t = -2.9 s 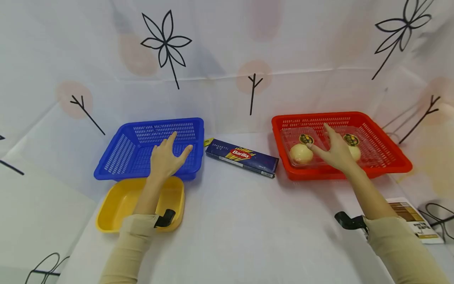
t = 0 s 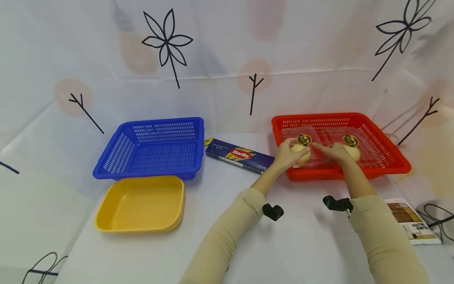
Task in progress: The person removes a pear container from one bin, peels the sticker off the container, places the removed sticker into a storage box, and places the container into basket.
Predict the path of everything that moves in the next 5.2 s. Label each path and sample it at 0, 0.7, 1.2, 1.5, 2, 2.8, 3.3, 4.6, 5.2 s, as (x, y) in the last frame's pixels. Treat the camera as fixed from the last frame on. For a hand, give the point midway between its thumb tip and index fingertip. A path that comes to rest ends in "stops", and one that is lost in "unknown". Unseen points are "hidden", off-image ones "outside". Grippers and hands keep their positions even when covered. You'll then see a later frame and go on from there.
clear plastic container with pear: (301, 146) (306, 139) (310, 138) (312, 139) (313, 139) (301, 145) (290, 150) (259, 161) (249, 174)
round black and yellow sticker: (304, 140) (309, 129) (314, 128) (316, 128) (316, 128) (303, 133) (291, 139) (261, 152) (252, 164)
left hand: (310, 143) (309, 142) (306, 141) (307, 140) (305, 141) (289, 146) (277, 153) (248, 168) (239, 180)
right hand: (330, 145) (335, 138) (337, 137) (339, 136) (340, 138) (332, 146) (319, 152) (285, 165) (277, 178)

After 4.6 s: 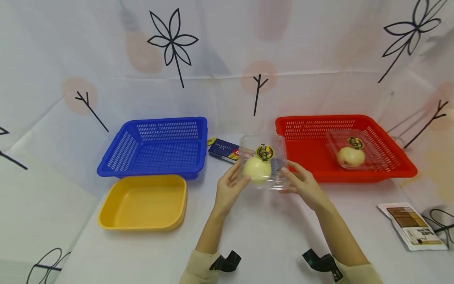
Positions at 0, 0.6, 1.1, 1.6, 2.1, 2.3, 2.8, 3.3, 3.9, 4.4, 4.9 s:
clear plastic container with pear: (262, 162) (252, 175) (248, 187) (246, 194) stops
round black and yellow sticker: (265, 153) (255, 165) (251, 179) (249, 185) stops
left hand: (251, 169) (241, 181) (237, 194) (236, 202) (235, 202) (234, 199) (236, 185) (236, 175) stops
right hand: (289, 167) (280, 179) (273, 195) (272, 201) (271, 202) (271, 202) (271, 202) (271, 202) (266, 181) (256, 177) (256, 181)

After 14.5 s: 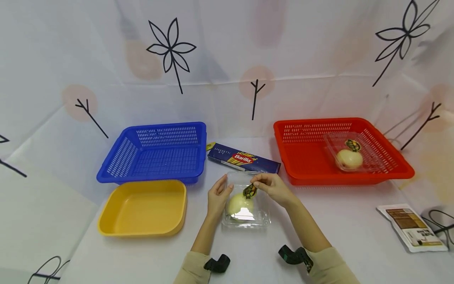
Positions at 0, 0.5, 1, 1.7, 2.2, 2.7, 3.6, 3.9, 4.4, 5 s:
round black and yellow sticker: (250, 191) (251, 191) (252, 190) (253, 186) (251, 184) (237, 182) (196, 193) (190, 198) (202, 196) (209, 196)
left hand: (235, 181) (235, 181) (235, 182) (235, 182) (233, 186) (212, 199) (131, 200) (170, 199) (201, 195) (207, 198)
right hand: (259, 185) (260, 184) (262, 183) (262, 180) (259, 178) (244, 177) (202, 187) (196, 192) (207, 190) (214, 190)

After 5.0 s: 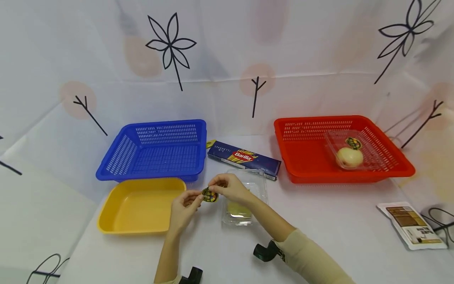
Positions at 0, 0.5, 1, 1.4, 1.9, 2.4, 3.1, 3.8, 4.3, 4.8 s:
round black and yellow sticker: (209, 195) (232, 191) (244, 188) stops
left hand: (208, 196) (225, 194) (235, 198) (236, 198) (237, 187) (238, 185) (243, 180) (246, 184) stops
right hand: (215, 189) (238, 186) (248, 187) (249, 187) (252, 183) (262, 177) (268, 178) stops

